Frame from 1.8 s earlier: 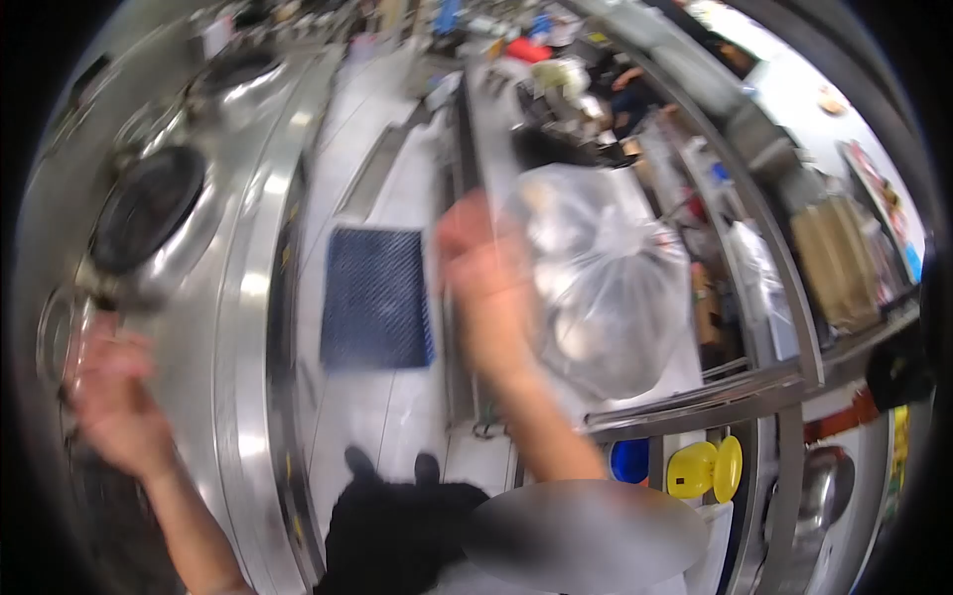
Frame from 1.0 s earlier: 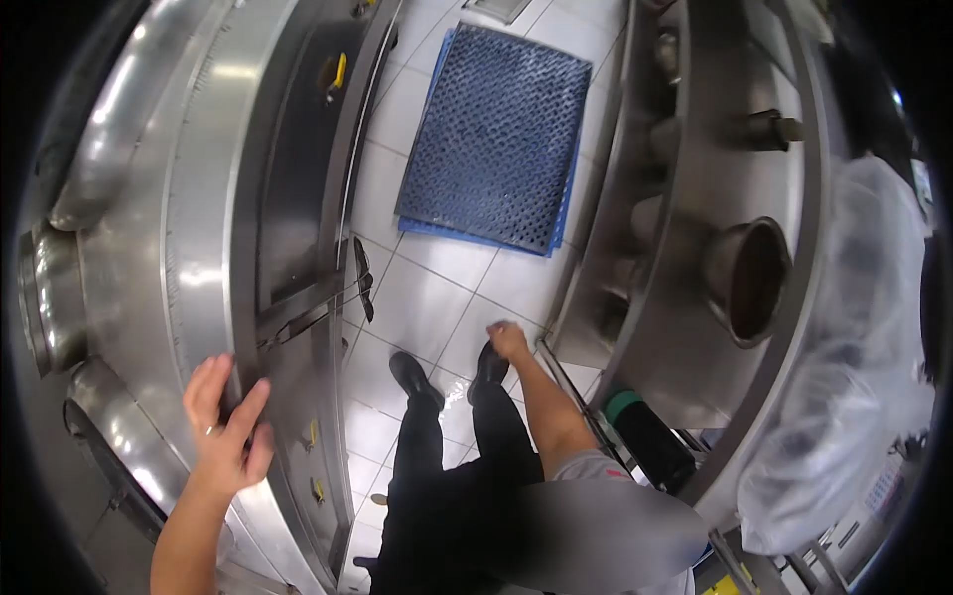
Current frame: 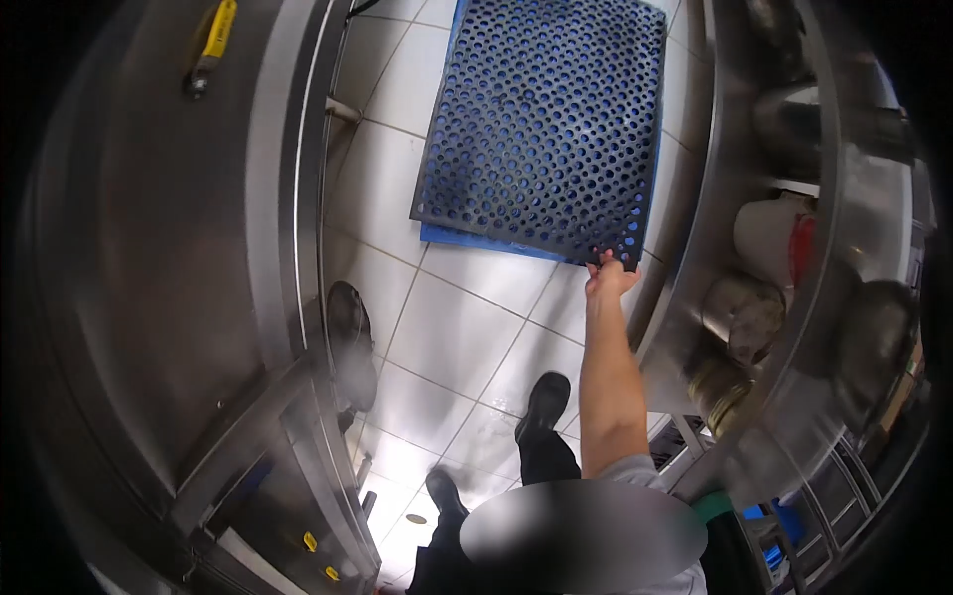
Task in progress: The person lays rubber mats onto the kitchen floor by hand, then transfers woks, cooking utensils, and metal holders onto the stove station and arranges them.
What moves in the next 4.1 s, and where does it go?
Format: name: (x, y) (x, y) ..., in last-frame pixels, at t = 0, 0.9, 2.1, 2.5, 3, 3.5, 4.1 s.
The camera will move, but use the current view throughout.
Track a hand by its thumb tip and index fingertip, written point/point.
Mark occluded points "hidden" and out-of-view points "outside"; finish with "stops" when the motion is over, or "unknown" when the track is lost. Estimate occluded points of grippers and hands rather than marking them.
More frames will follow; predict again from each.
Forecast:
black perforated rubber mat: (538, 257) (521, 380) (496, 452) stops

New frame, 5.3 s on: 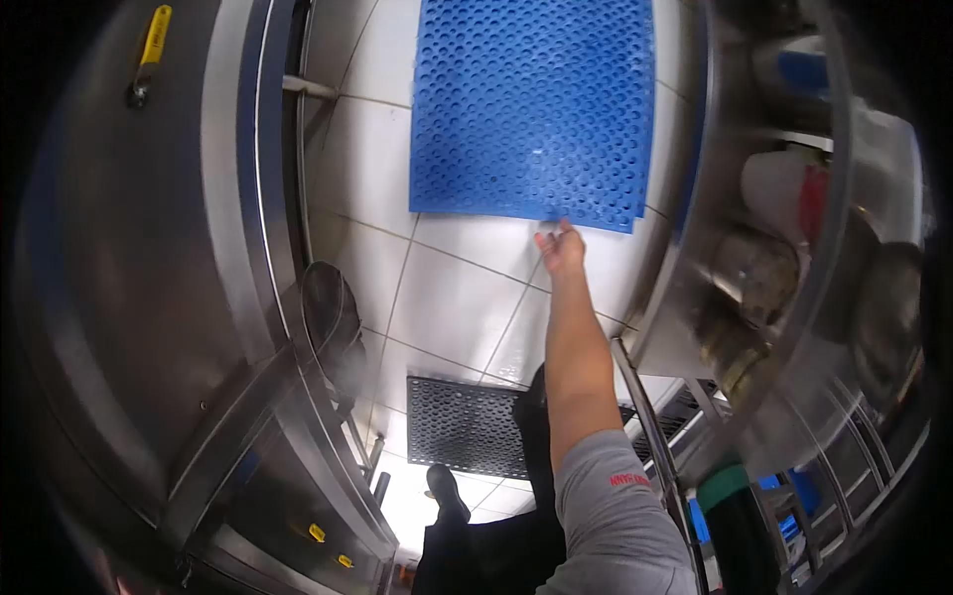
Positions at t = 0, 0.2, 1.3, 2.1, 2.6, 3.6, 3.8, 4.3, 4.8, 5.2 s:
blue perforated rubber mat: (532, 92) (543, 90) (504, 400) (515, 265) (517, 239) stops
right hand: (563, 219)/(561, 217) (579, 195)/(573, 194) (503, 512)/(508, 508) (526, 411)/(528, 406) (524, 459)/(532, 455) (553, 573)/(552, 565) (558, 579)/(558, 562) (782, 372)/(764, 367) (575, 42)/(568, 52) (575, 15)/(568, 21)

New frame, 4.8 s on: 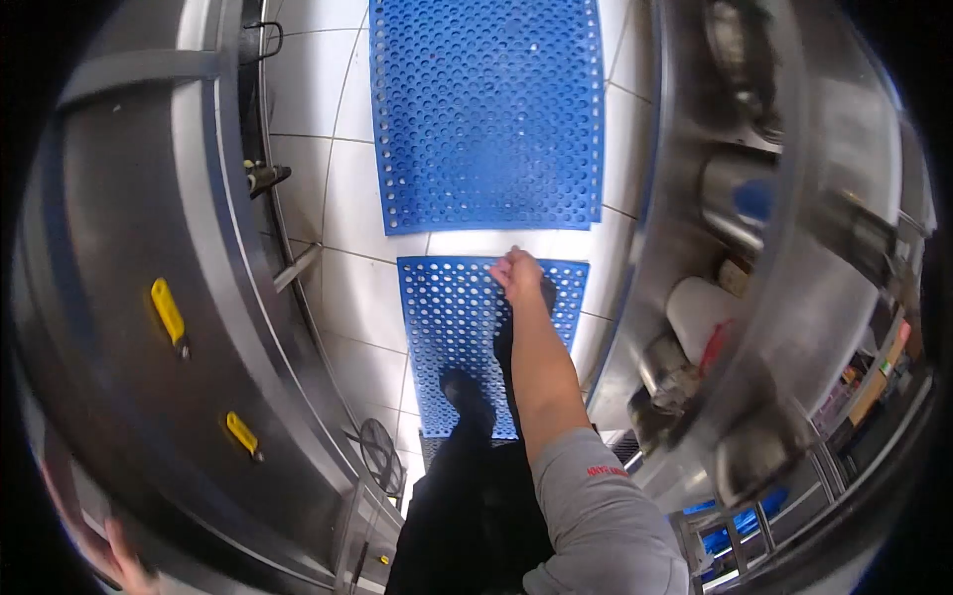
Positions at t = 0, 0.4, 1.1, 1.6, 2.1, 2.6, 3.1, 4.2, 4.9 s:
blue perforated rubber mat: (488, 101) (484, 104) (437, 75) (436, 13) hidden hidden outside stops
right hand: (514, 249)/(509, 248) (515, 213)/(509, 215) (478, 170)/(471, 172) (432, 92)/(465, 74) unknown

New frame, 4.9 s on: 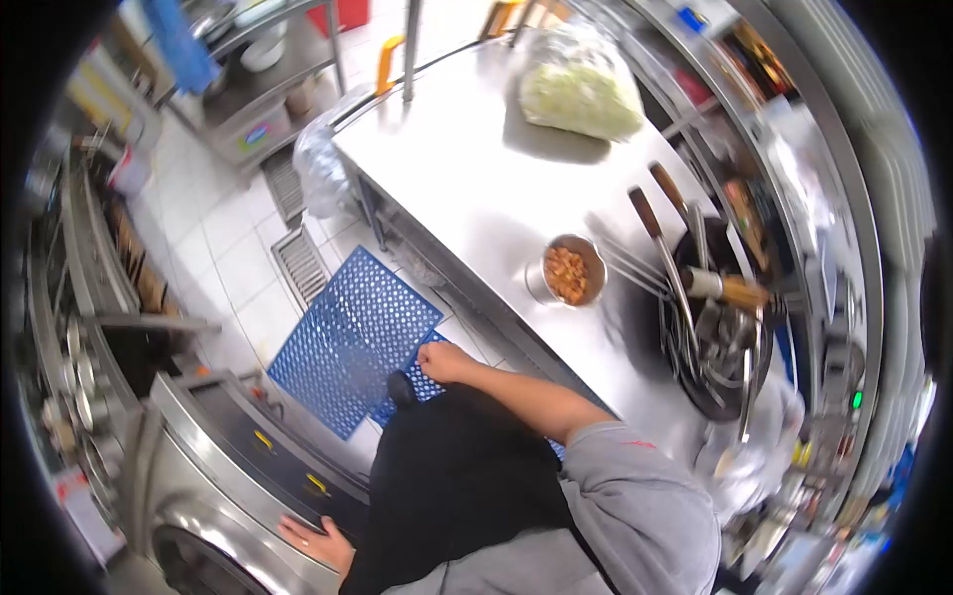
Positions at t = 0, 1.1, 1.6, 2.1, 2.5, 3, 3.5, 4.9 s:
black wok filled with utensils and metal holders: (715, 320) (715, 320) (715, 320) (715, 320) (715, 320) (696, 326) (713, 338) (489, 517)
black two-handled wok: hidden (704, 322) (704, 322) (694, 328) (686, 332) (678, 336) (698, 347) (495, 510)
left hand: (319, 517)/(283, 517) (630, 375)/(622, 375) (682, 346)/(680, 340) (644, 487)/(645, 476) (636, 501)/(642, 488) (700, 390)/(687, 380) (704, 373)/(693, 361) outside
right hand: (426, 365)/(423, 364) (638, 410)/(629, 409) (789, 377)/(782, 376) (785, 364)/(787, 354) (799, 363)/(791, 357) (791, 312)/(783, 323) (793, 311)/(784, 323) (696, 398)/(663, 405)

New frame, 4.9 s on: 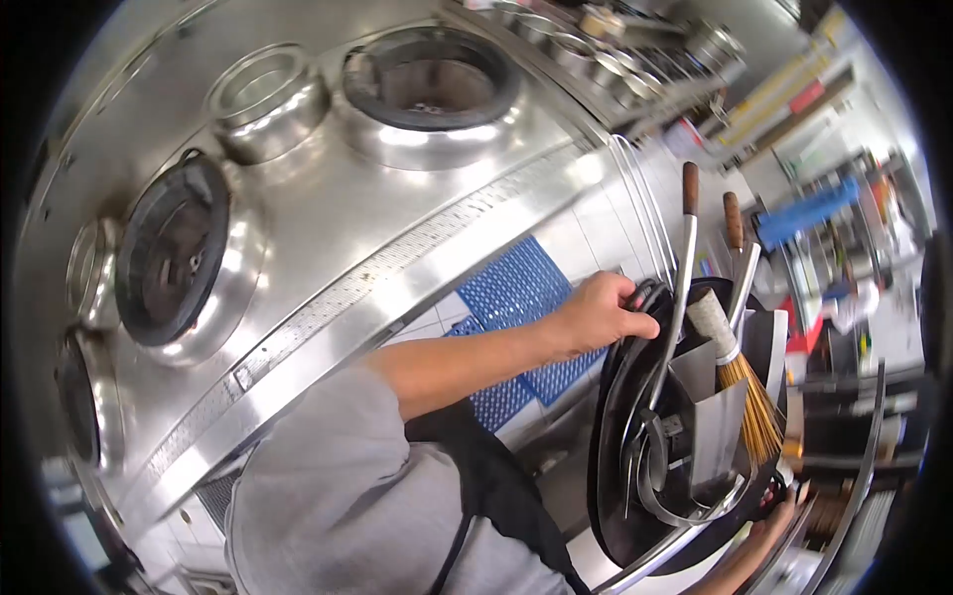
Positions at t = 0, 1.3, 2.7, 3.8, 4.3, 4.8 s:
black wok filled with utensils and metal holders: (692, 424) (348, 233) (337, 217) (339, 218) (336, 213) (241, 257)
black two-handled wok: (670, 431) (337, 241) (319, 225) stops
left hand: (648, 329)/(642, 321) (207, 270)/(222, 276) (257, 429)/(254, 413) (210, 270)/(215, 265) (194, 267)/(198, 260) (113, 373)/(115, 358)
right hand: (794, 484)/(780, 481) (424, 107)/(420, 126) (500, 281)/(503, 280) (403, 94)/(426, 106) (420, 76)/(434, 91) (302, 52)/(313, 72)

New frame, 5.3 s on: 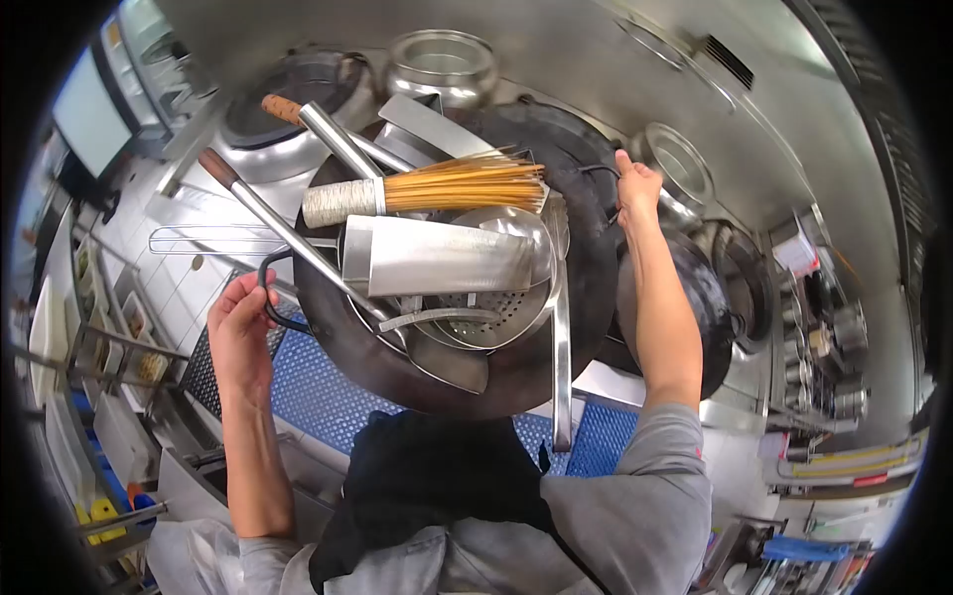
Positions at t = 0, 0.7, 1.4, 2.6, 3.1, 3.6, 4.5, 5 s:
black wok filled with utensils and metal holders: (454, 260) (264, 212) (244, 123) (277, 96) (271, 102) (279, 97) (267, 92) (266, 94)
left hand: (259, 287)/(268, 273) (136, 250)/(141, 244) (158, 129)/(163, 130) (211, 75)/(213, 82) (209, 74)/(211, 81) (235, 49)/(234, 58) (232, 33)/(235, 24) (207, 110)/(212, 102)
right hand: (620, 153)/(621, 177) (349, 77)/(353, 90) (307, 28)/(311, 38) (339, 34)/(339, 43) (334, 39)/(331, 50) (325, 55)/(324, 66) (234, 122)/(245, 114) (212, 136)/(217, 139)

